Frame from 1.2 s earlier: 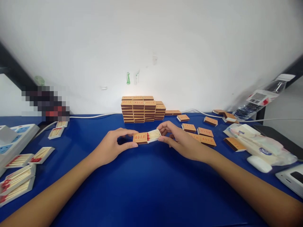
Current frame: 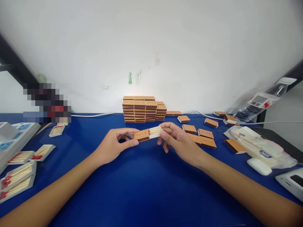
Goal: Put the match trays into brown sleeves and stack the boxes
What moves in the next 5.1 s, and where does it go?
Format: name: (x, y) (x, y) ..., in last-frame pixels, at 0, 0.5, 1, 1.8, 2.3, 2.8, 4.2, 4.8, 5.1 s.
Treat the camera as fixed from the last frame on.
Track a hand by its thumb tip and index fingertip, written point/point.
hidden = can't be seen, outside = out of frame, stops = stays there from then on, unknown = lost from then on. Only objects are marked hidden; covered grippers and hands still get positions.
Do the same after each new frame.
brown matchbox sleeve: (142, 136) (142, 136) (142, 134) (142, 132) (142, 132) (144, 132) (144, 133) (143, 135) (147, 139)
left hand: (140, 141)/(141, 132) (140, 142)/(140, 132) (140, 139)/(138, 128) (142, 139)/(138, 127) (141, 138)/(137, 126) (143, 140)/(140, 127) (143, 141)/(142, 127) (144, 144)/(143, 127) (147, 148)/(144, 130)
right hand: (159, 132)/(159, 131) (158, 132)/(157, 129) (159, 130)/(159, 122) (168, 126)/(163, 117) (167, 127)/(159, 119) (166, 131)/(164, 120) (163, 132)/(149, 126) (160, 139)/(146, 127) (154, 137)/(148, 132)

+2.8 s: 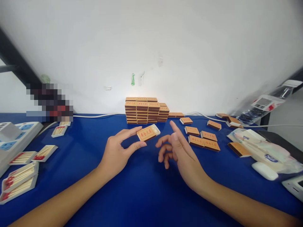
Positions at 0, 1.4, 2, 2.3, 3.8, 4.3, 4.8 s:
brown matchbox sleeve: (146, 134) (147, 135) (145, 136) (149, 140) (163, 102) stops
left hand: (146, 142)/(143, 128) (146, 143)/(145, 128) (147, 146)/(146, 129) (150, 150)/(147, 132) (123, 149)/(123, 141) (76, 148)/(72, 122) (55, 161)/(54, 145)
right hand: (170, 133)/(167, 121) (168, 134)/(152, 128) (165, 141)/(149, 128) (158, 139)/(151, 134) (178, 114)/(181, 122) (187, 122)/(191, 129) (186, 122)/(187, 129)

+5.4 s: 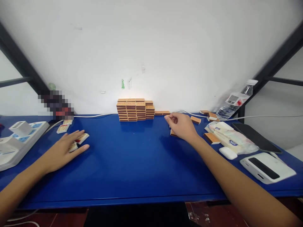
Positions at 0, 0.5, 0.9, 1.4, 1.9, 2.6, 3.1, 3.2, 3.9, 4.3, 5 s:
brown matchbox sleeve: (173, 125) (173, 125) (173, 125) (173, 125) (173, 125) (168, 120) (140, 141) (140, 141) (145, 141) (145, 141) (143, 143)
white tray of matches: (36, 159) (36, 159) (36, 159) (36, 159) (36, 159) (112, 132) (129, 139) (129, 139) (137, 142) (140, 139) (149, 132)
white tray of matches: (82, 137) (120, 126) stops
white tray of matches: (62, 129) (62, 129) (68, 129) (74, 130) (81, 131) (81, 127) stops
white tray of matches: (68, 122) (68, 122) (74, 122) (82, 121) (94, 122) stops
left hand: (88, 145)/(86, 132) (125, 130)/(122, 120) unknown
right hand: (166, 117)/(168, 123) (167, 116)/(169, 122) (167, 116)/(169, 122) (167, 115)/(170, 122) (175, 120)/(177, 121) (165, 126)/(166, 122) (141, 141)/(135, 133) (140, 141)/(133, 133) (140, 147)/(135, 137) (143, 143)/(140, 135) (153, 135)/(152, 130)

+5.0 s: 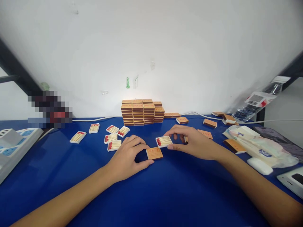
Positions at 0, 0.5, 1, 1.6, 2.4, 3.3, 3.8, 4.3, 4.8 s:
brown matchbox sleeve: (154, 153) (149, 148) (148, 151) (149, 148) (145, 144) (146, 146) (147, 148) stops
white tray of matches: (164, 141) (166, 147) (165, 148) (164, 144) (160, 141) (161, 143) (160, 146) (160, 148) (161, 149)
left hand: (154, 162)/(152, 149) (146, 155)/(148, 145) (144, 157)/(147, 144) (144, 156)/(147, 145) (145, 151)/(147, 141) (144, 153)/(146, 141) (145, 156)/(146, 143) (145, 157)/(146, 143) (146, 158)/(148, 144)
right hand: (168, 145)/(165, 138) (171, 151)/(166, 142) (169, 151)/(162, 142) (166, 149)/(162, 140) (165, 146)/(156, 139) (164, 147)/(160, 146) (162, 145)/(162, 149) (166, 144)/(162, 148) (166, 147)/(162, 149)

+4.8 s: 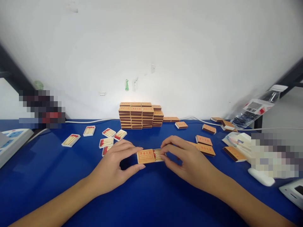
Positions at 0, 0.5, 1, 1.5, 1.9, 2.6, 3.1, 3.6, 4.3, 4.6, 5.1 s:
brown matchbox sleeve: (146, 156) (146, 157) (146, 157) (140, 146) (139, 146) (140, 147) (143, 155) (157, 111) stops
white tray of matches: (159, 155) (158, 156) (158, 155) (154, 142) (153, 142) hidden hidden hidden hidden hidden hidden
brown matchbox sleeve: (181, 125) (181, 125) (181, 125) (181, 125) (181, 125) (181, 125) (181, 125) (181, 125) (181, 125) (177, 130) (145, 162)
white tray of matches: hidden hidden hidden hidden hidden hidden (102, 151) (102, 151) (105, 153) (107, 153) (122, 158)
left hand: (143, 166)/(145, 150) (144, 166)/(146, 150) (144, 166)/(146, 150) (140, 154)/(139, 141) (140, 154)/(139, 141) (141, 156)/(140, 140) (143, 163)/(143, 143) (113, 150)/(98, 147) (115, 159)/(99, 155) (115, 156)/(102, 153) (123, 163)/(118, 159)
right hand: (165, 154)/(160, 156) (166, 155)/(163, 159) (163, 156)/(160, 160) (170, 140)/(167, 128) (163, 150)/(160, 135) (157, 159)/(148, 144) (152, 160)/(150, 149) (162, 114)/(162, 110) (177, 124)/(182, 121) (171, 132)/(178, 130) (146, 161)/(147, 151)

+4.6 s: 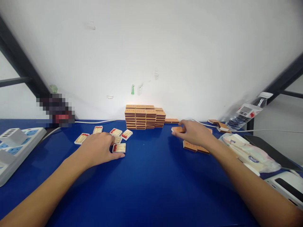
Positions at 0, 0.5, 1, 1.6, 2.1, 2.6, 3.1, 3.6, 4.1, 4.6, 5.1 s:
brown matchbox sleeve: (178, 131) (151, 158) (153, 161) (145, 147) (147, 152) (145, 147) (143, 144) (142, 141) (141, 137) stops
white tray of matches: (119, 148) (133, 153) (150, 149) (161, 147) (160, 149) (158, 144) (156, 142) (155, 138) (151, 133) (151, 133) hidden
left hand: (123, 153)/(111, 150) (131, 158)/(126, 155) (147, 159)/(144, 144) (142, 154)/(142, 148) (143, 158)/(144, 149) (142, 153)/(143, 146) (140, 151)/(141, 144) (138, 148)/(138, 137) (140, 144)/(136, 136) stops
right hand: (173, 132)/(179, 131) (151, 157)/(152, 148) (154, 153)/(150, 145) (165, 151)/(159, 143) (164, 152)/(157, 143) (161, 148)/(157, 140) (158, 146)/(156, 139) (156, 145)/(153, 134) (160, 137)/(168, 123) (159, 141)/(155, 129) (160, 140)/(153, 130)

